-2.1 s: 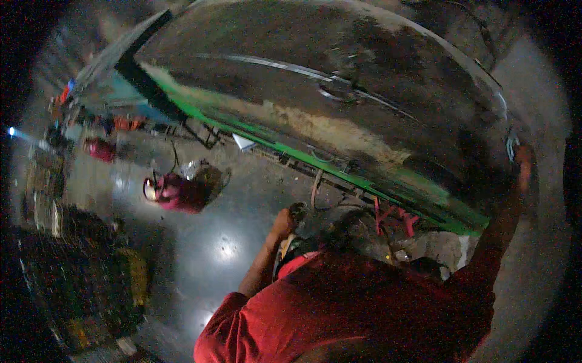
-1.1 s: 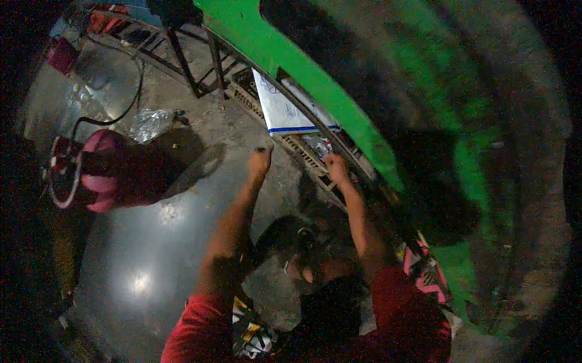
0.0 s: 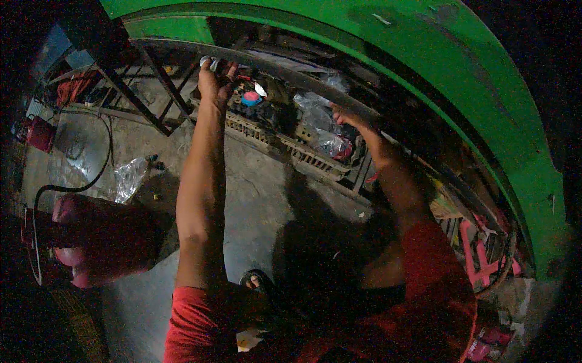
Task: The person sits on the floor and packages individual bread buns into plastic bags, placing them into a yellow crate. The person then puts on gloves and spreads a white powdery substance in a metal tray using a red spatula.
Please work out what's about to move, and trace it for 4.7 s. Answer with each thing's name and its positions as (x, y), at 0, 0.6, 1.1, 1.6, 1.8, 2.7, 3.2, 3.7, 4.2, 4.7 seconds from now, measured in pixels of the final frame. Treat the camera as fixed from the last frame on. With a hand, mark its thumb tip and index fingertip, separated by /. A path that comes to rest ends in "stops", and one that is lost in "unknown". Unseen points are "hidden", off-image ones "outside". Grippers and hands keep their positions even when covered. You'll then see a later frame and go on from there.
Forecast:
white sack with blue stripe: (216, 64) (207, 68) (205, 62) (206, 75) (229, 85) stops
crumpled clear plastic bag: (318, 107) (318, 82) (318, 82) (318, 82) (318, 82) (318, 82) hidden hidden hidden hidden
left hand: (206, 59)/(218, 56) (196, 64)/(207, 61) (201, 58)/(212, 53) (240, 66)/(255, 76) (293, 115)/(298, 108) (189, 92)/(210, 92) unknown
right hand: (336, 120)/(337, 113) (324, 100)/(327, 95) (309, 106)/(311, 101) (331, 90)/(323, 87) (318, 90)/(308, 85) (229, 114)/(227, 107) unknown

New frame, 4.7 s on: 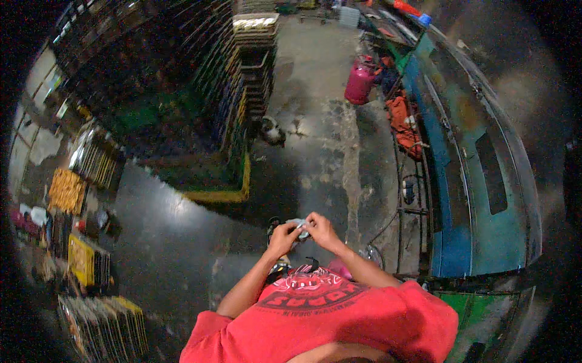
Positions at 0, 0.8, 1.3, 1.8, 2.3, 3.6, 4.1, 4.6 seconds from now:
left hand: (302, 228)/(300, 225) (331, 116)/(335, 111) (325, 62)/(327, 63) (306, 44)/(308, 52) (276, 71)/(274, 79) (296, 144)/(292, 151) (280, 295)/(282, 297) (100, 240)/(101, 237)
right hand: (304, 224)/(308, 221) (334, 116)/(333, 117) (327, 78)/(328, 80) (306, 53)/(308, 54) (291, 64)/(289, 64) (314, 127)/(317, 132) (269, 256)/(275, 262) (117, 273)/(121, 274)

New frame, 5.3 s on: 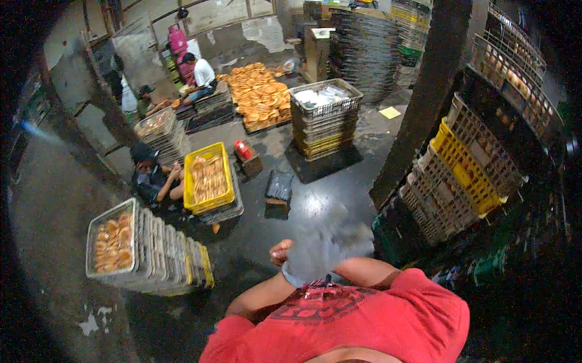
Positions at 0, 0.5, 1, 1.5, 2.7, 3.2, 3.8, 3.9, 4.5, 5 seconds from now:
left hand: (349, 252)/(354, 234) (343, 176)/(346, 177) (309, 154)/(308, 155) (319, 119)/(317, 113) (396, 181)/(411, 183) (341, 272)/(334, 276) (290, 362)/(285, 359) outside outside unknown
right hand: (281, 265)/(289, 269) (310, 190)/(309, 187) (345, 126)/(347, 128) (361, 136)/(363, 140) (368, 201)/(369, 203) (333, 280)/(336, 298) outside outside outside unknown

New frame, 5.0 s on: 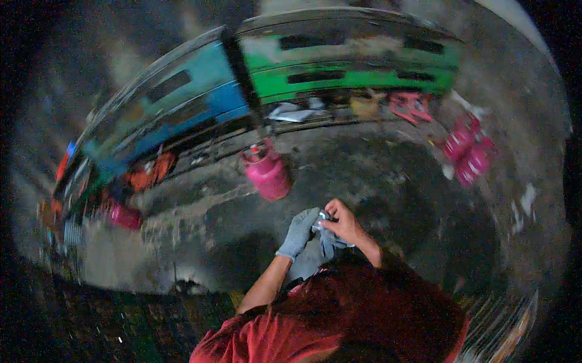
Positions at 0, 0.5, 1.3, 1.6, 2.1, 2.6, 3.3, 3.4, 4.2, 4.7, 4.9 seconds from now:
left hand: (314, 210)/(318, 217) (263, 188)/(254, 184) (185, 188)/(182, 188) (170, 196)/(170, 203) (142, 203)/(139, 203) (123, 216)/(123, 221) (97, 237)/(97, 237) (92, 236)/(93, 236) (84, 242)/(86, 242) (80, 242)/(82, 241) (78, 242)/(79, 242)
right hand: (320, 220)/(325, 212) (262, 182)/(258, 173) (185, 194)/(185, 200) (157, 191)/(154, 198) (143, 215)/(142, 220) (123, 224)/(123, 227) (107, 235)/(111, 237) (105, 238)/(103, 240) (82, 242)/(82, 243) (78, 240)/(79, 241) (75, 238)/(77, 238)

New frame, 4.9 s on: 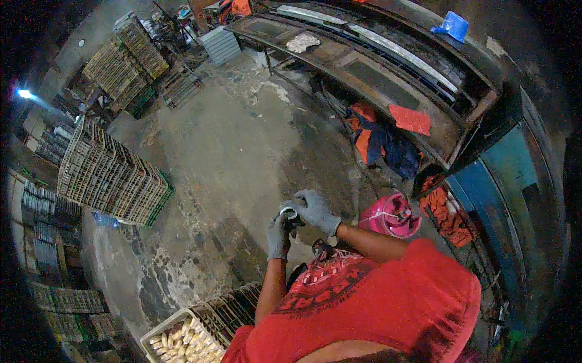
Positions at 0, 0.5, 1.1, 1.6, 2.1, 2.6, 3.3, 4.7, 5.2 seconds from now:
left hand: (287, 214)/(290, 211) (290, 195)/(293, 192) (306, 193)/(305, 194) (295, 194)/(290, 198) (316, 201)/(313, 189) (318, 203)/(311, 196) (339, 209)/(332, 209) (250, 270)/(249, 271) (258, 247)/(257, 248)
right hand: (292, 207)/(295, 202) (293, 191)/(295, 185) (299, 177)/(295, 163) (295, 194)/(291, 189) (305, 194)/(297, 190) (310, 192)/(308, 187) (335, 167)/(331, 161) (401, 213)/(404, 215) (403, 217)/(406, 217)

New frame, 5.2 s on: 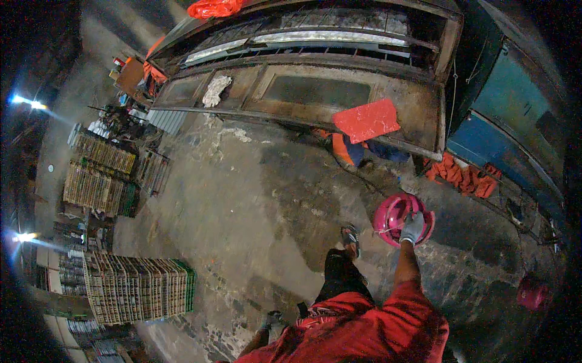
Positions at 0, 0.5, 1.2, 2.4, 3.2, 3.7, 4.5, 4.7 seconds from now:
flat red spatula: (366, 121) (366, 121) (381, 140) (363, 101) (356, 76) (375, 98) (356, 98) (390, 101)
metal tray of white powder: (329, 29) (329, 29) (321, 31) (311, 92) (305, 97) stops
dirty white rag: (216, 90) (216, 90) (216, 90) (216, 90) (216, 90) (216, 90) (214, 97) (198, 90)
left hand: (281, 312)/(281, 312) (331, 201)/(338, 198) (312, 51)/(313, 45) (290, 128)/(299, 123) (297, 117)/(303, 110) (235, 82)/(235, 77) (214, 103)/(215, 100) (206, 98)/(204, 92)
right hand: (411, 214)/(415, 213) (382, 163)/(359, 151) (386, 144)/(413, 157) (361, 82)/(368, 75) (355, 68)/(357, 60) (369, 79)/(373, 82) (367, 73)/(370, 71) (383, 82)/(386, 82)

